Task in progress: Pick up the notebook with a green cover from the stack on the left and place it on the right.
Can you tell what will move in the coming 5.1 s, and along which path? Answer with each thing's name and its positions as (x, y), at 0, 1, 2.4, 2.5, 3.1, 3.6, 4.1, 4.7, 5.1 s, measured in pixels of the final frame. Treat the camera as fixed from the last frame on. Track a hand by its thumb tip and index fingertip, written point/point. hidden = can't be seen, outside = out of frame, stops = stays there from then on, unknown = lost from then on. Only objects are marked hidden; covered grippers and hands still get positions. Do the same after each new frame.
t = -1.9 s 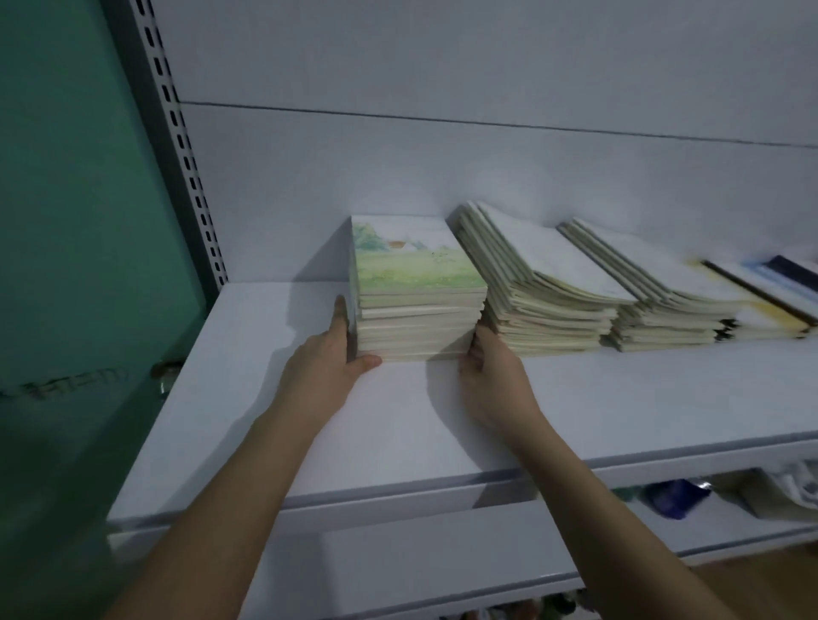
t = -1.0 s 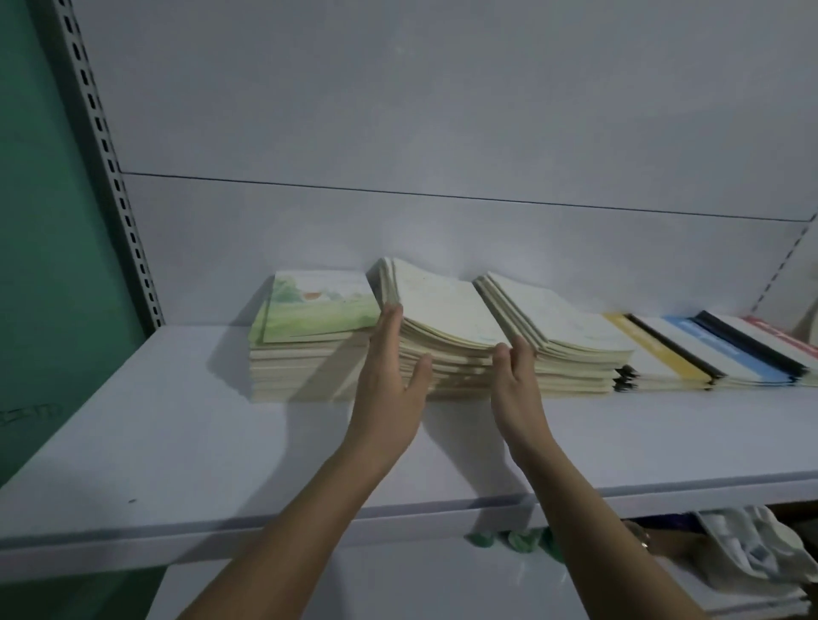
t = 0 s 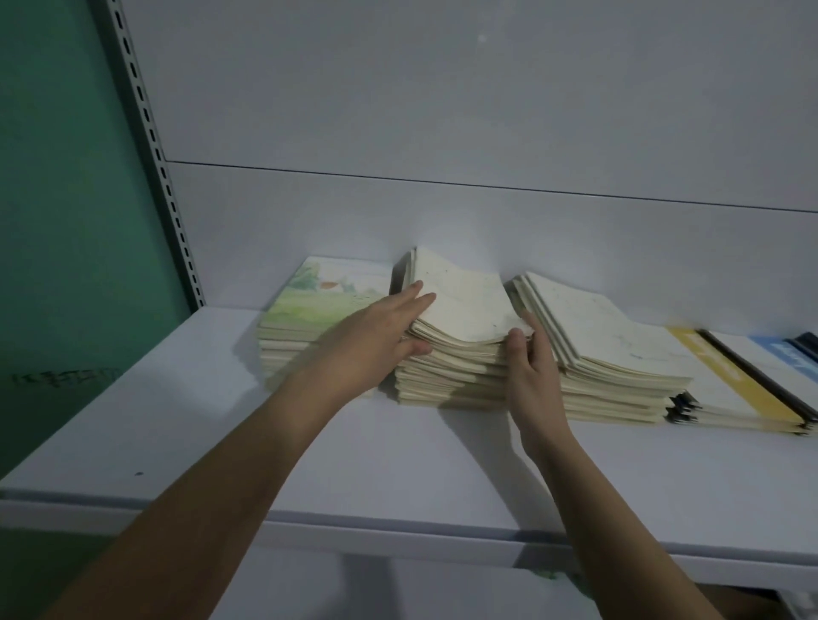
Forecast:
tall stack of cream notebooks: (460, 326) (468, 330) (472, 329) stops
left hand: (429, 340)/(431, 281) (434, 367)/(408, 316) (425, 367)/(403, 330) (423, 369)/(403, 330) (430, 378)/(407, 329) (431, 398)/(416, 349) (433, 396)/(417, 344) (425, 391)/(415, 343) (425, 394)/(404, 346)
right hand: (519, 327)/(520, 308) (527, 364)/(502, 362) (512, 370)/(506, 392) (511, 369)/(504, 390) (502, 391)/(512, 403) (507, 404)/(511, 413) (513, 390)/(513, 401) (519, 396)/(522, 409) (512, 400)/(516, 410)

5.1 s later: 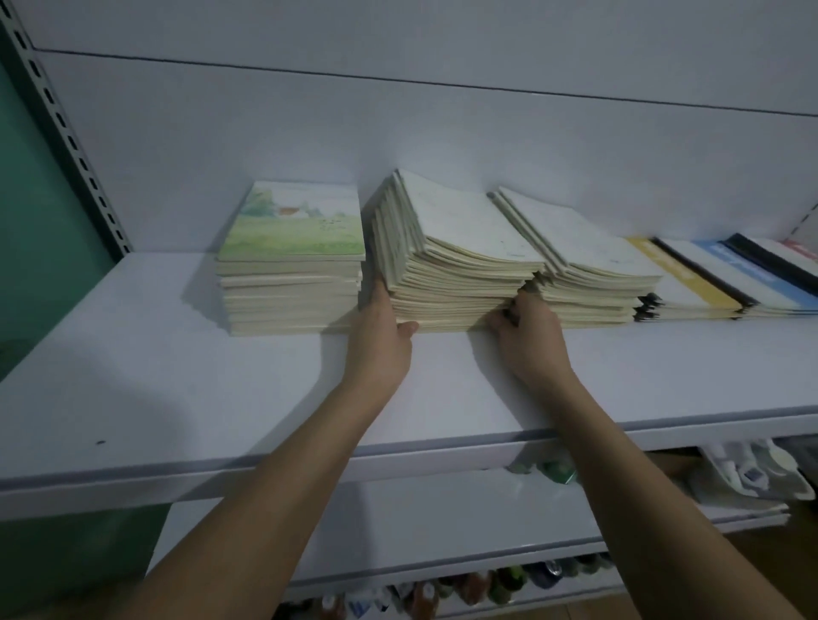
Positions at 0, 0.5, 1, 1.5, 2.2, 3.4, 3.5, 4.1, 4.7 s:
left hand: (412, 320)/(383, 273) (451, 238)/(403, 202) (429, 233)/(408, 209) (528, 304)/(516, 252) (599, 284)/(546, 257) (556, 241)/(527, 249) (571, 234)/(536, 250) (589, 248)/(545, 222) (578, 255)/(548, 227)
right hand: (500, 315)/(504, 325) (523, 266)/(523, 263) (508, 292)/(535, 240) (584, 315)/(568, 303) (643, 271)/(630, 257) (659, 241)/(613, 253) (662, 240)/(613, 248) (635, 281)/(628, 261) (631, 279)/(645, 280)

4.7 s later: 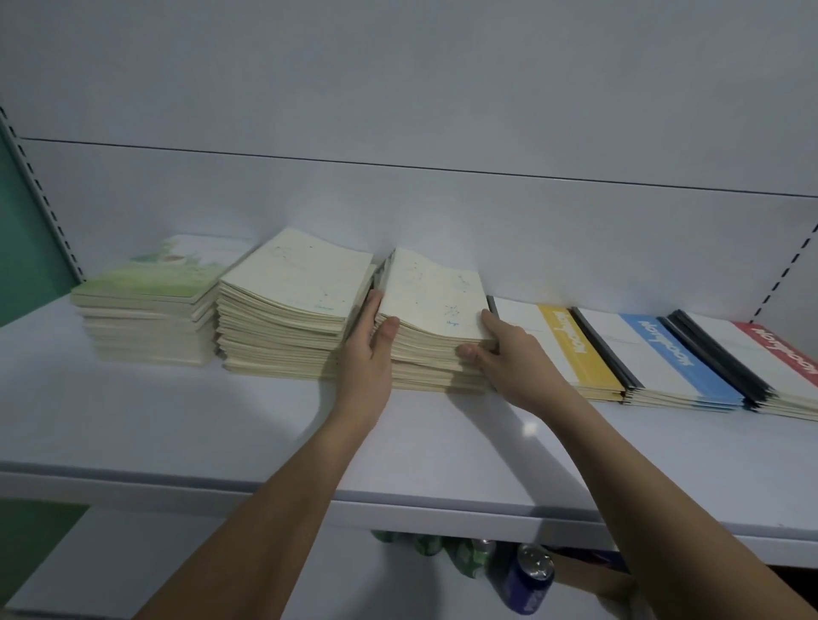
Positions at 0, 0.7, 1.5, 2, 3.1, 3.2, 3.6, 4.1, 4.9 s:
left hand: (392, 315)/(379, 287) (383, 346)/(376, 306) (378, 349)/(377, 315) (381, 346)/(376, 311) (375, 384)/(355, 316) (368, 382)/(344, 317) (534, 416)/(556, 372) (553, 390)/(561, 345) (728, 405)/(702, 345)
right hand: (460, 344)/(480, 347) (463, 375)/(461, 349) (468, 373)/(472, 356) (478, 368)/(483, 361) (482, 379)/(470, 389) (492, 392)/(479, 375) (596, 400)/(598, 367) (588, 382)/(579, 372) (803, 340)/(797, 326)

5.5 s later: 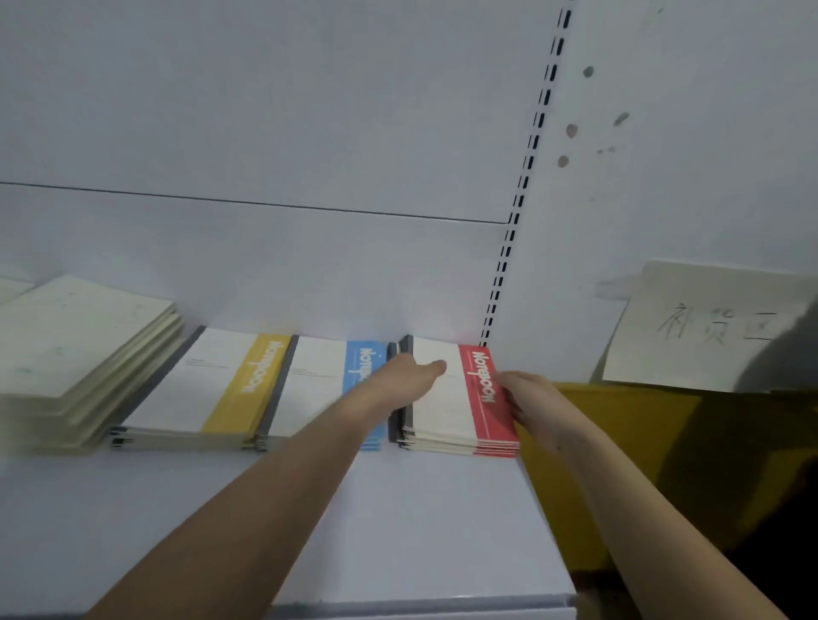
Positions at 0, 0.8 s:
left hand: (444, 360)/(415, 367) (434, 336)/(399, 328)
right hand: (491, 376)/(483, 389) (476, 363)/(469, 374)

